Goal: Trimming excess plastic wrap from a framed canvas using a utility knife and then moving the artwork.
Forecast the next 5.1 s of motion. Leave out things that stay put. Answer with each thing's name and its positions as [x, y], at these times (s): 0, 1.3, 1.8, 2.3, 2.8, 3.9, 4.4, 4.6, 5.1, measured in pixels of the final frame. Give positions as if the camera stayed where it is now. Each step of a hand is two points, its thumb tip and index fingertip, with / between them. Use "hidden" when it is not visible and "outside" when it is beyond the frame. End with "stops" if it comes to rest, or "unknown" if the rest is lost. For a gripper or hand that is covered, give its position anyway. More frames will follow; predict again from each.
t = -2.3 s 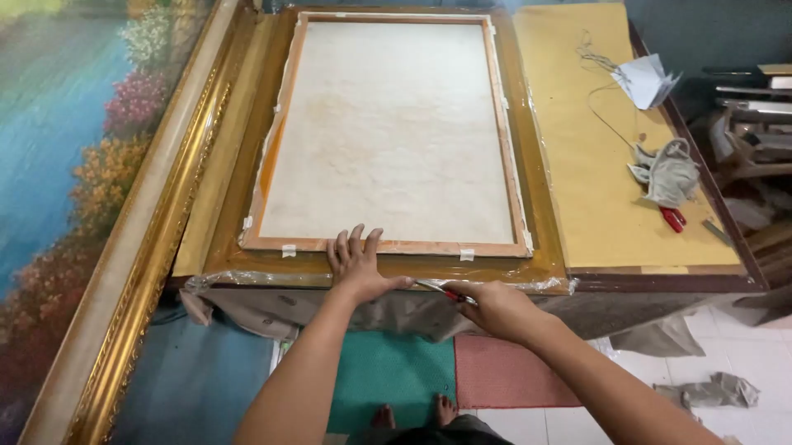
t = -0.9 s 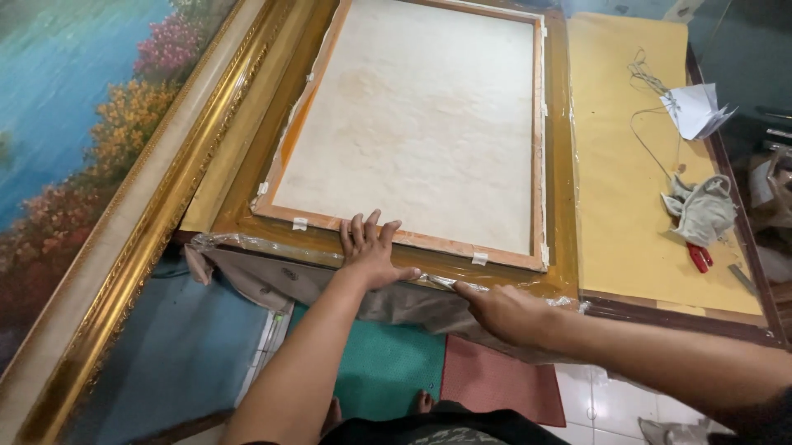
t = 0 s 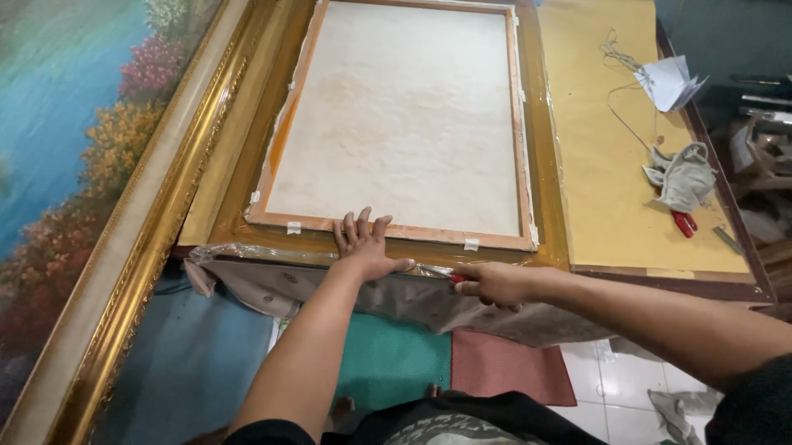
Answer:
red-handled screwdriver: [455, 278] [466, 238] stops
left hand: [413, 265]/[389, 224] [413, 265]/[413, 264] [413, 268]/[412, 262] [412, 261]/[407, 258] [408, 272]/[410, 268] [416, 262]/[413, 261] [409, 267]/[413, 264] [411, 268]/[415, 265] [411, 259]/[413, 257]
right hand: [459, 287]/[452, 284] [447, 256]/[461, 253] [448, 256]/[461, 257] stops

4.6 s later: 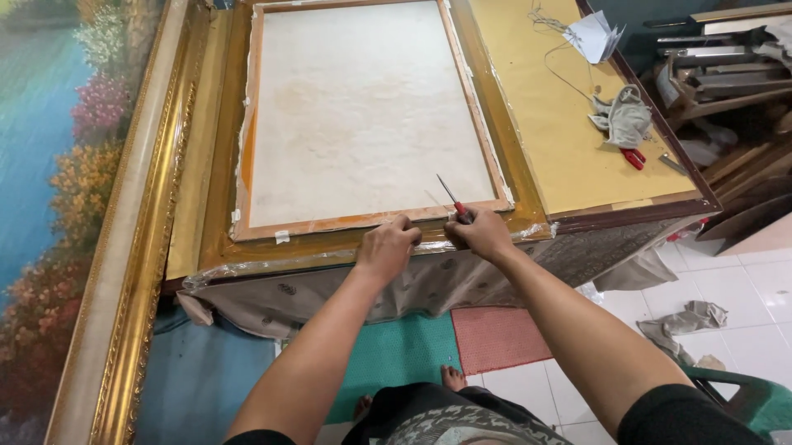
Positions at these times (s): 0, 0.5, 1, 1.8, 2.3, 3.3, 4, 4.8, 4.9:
red-handled screwdriver: [458, 206] [459, 208] [459, 208] [437, 259] [507, 250] [676, 122] [600, 152] [439, 236] [439, 234]
left hand: [410, 248]/[413, 244] [408, 241]/[409, 238] [409, 253]/[410, 246] [415, 269]/[413, 266] [473, 251]/[471, 247] [539, 174]/[529, 162] [488, 202]/[485, 203] [412, 260]/[409, 252] [409, 256]/[407, 239]
right hand: [444, 229]/[452, 228] [446, 230]/[453, 231] [444, 229]/[450, 230] [414, 268]/[415, 266] [479, 253]/[479, 247] [669, 135]/[669, 137] [592, 160]/[585, 164] [445, 249]/[441, 240] [443, 249]/[441, 239]

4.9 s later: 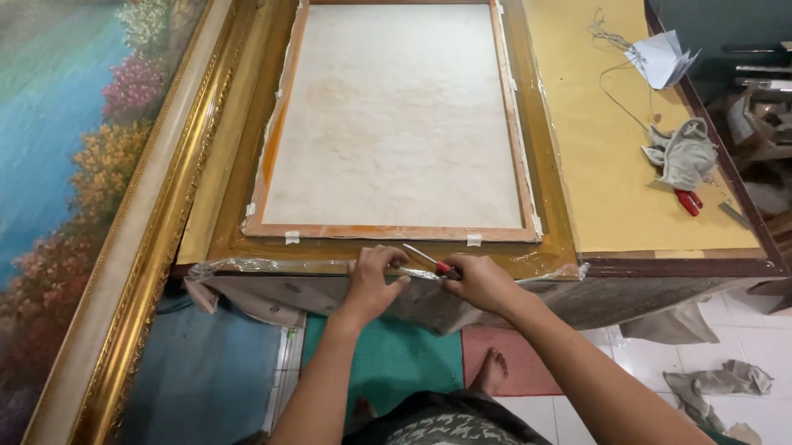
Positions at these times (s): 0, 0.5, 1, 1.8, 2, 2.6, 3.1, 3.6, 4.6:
red-handled screwdriver: [441, 266] [423, 273] [414, 268] [416, 251] [416, 257] [417, 259] [396, 263] [384, 273] [386, 268]
left hand: [407, 283]/[407, 265] [375, 262]/[339, 222] [372, 261]/[342, 229] [372, 264]/[342, 232] [374, 263]/[343, 232] [372, 260]/[343, 232] [343, 265]/[296, 222] stops
right hand: [441, 284]/[442, 271] [436, 283]/[424, 269] [447, 276]/[413, 261] [413, 258]/[424, 249] [404, 259]/[429, 261] [403, 271]/[422, 267] [396, 281]/[403, 269] [397, 282]/[385, 270] [384, 273]/[378, 266]

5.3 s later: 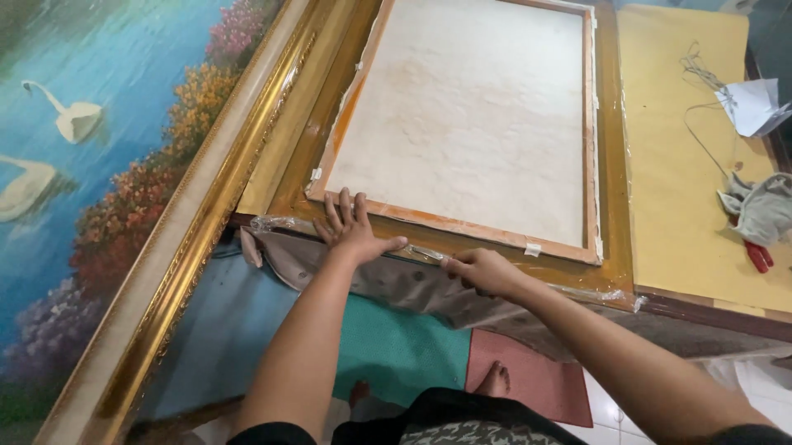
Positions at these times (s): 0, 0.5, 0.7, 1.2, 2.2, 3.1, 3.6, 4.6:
red-handled screwdriver: [444, 260] [416, 231] [417, 225] [425, 226] [405, 241] [407, 242] [413, 236] [419, 240]
right hand: [442, 262]/[454, 277] [412, 254]/[417, 240] [415, 249]/[421, 237] [414, 249]/[422, 241] [409, 255]/[408, 238] [410, 259]/[408, 244] [416, 254]/[422, 246] [413, 259]/[423, 251]

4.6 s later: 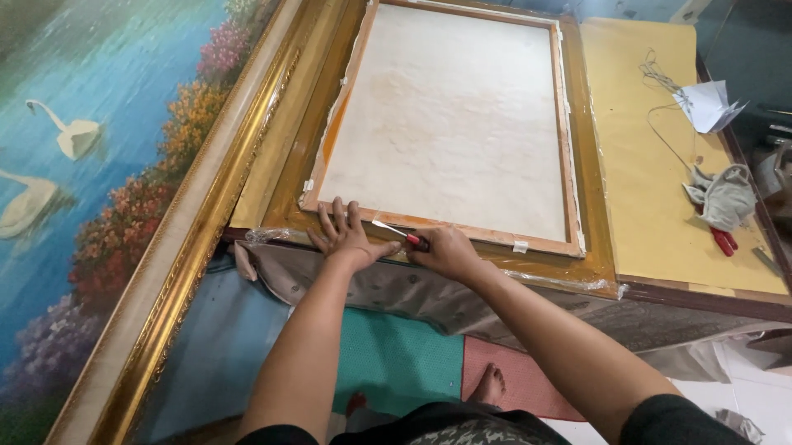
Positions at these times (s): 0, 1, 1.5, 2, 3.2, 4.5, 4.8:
red-handled screwdriver: [412, 239] [757, 251] [771, 215] [758, 210] [441, 244] [417, 247] [412, 254]
right hand: [407, 257]/[417, 249] [729, 250]/[733, 250] [760, 227]/[763, 221] [733, 212]/[733, 220] [445, 250]/[439, 238] [420, 254]/[419, 249] [413, 255]/[411, 255]

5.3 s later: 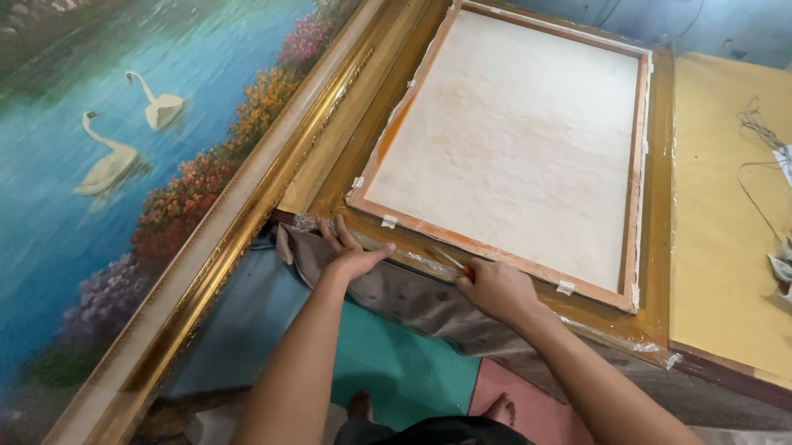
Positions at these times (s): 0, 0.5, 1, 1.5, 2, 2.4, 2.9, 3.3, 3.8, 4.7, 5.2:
red-handled screwdriver: [465, 271] [417, 246] [416, 242] [443, 250] [477, 269] [641, 298] outside outside outside [544, 262] [421, 265]
left hand: [394, 243]/[334, 216] [395, 247]/[335, 216] [396, 247]/[337, 218] [394, 242]/[335, 216] [409, 264]/[401, 237] [455, 297]/[437, 284] [597, 278]/[585, 254] [582, 262]/[570, 251] [582, 263]/[567, 256] [453, 277]/[446, 254] [342, 247]/[306, 232]
right hand: [457, 276]/[464, 276] [415, 260]/[421, 254] [418, 256]/[425, 250] [438, 259]/[441, 250] [465, 271]/[468, 268] [621, 290]/[614, 299] outside outside outside [538, 274]/[529, 267] [419, 273]/[416, 258]

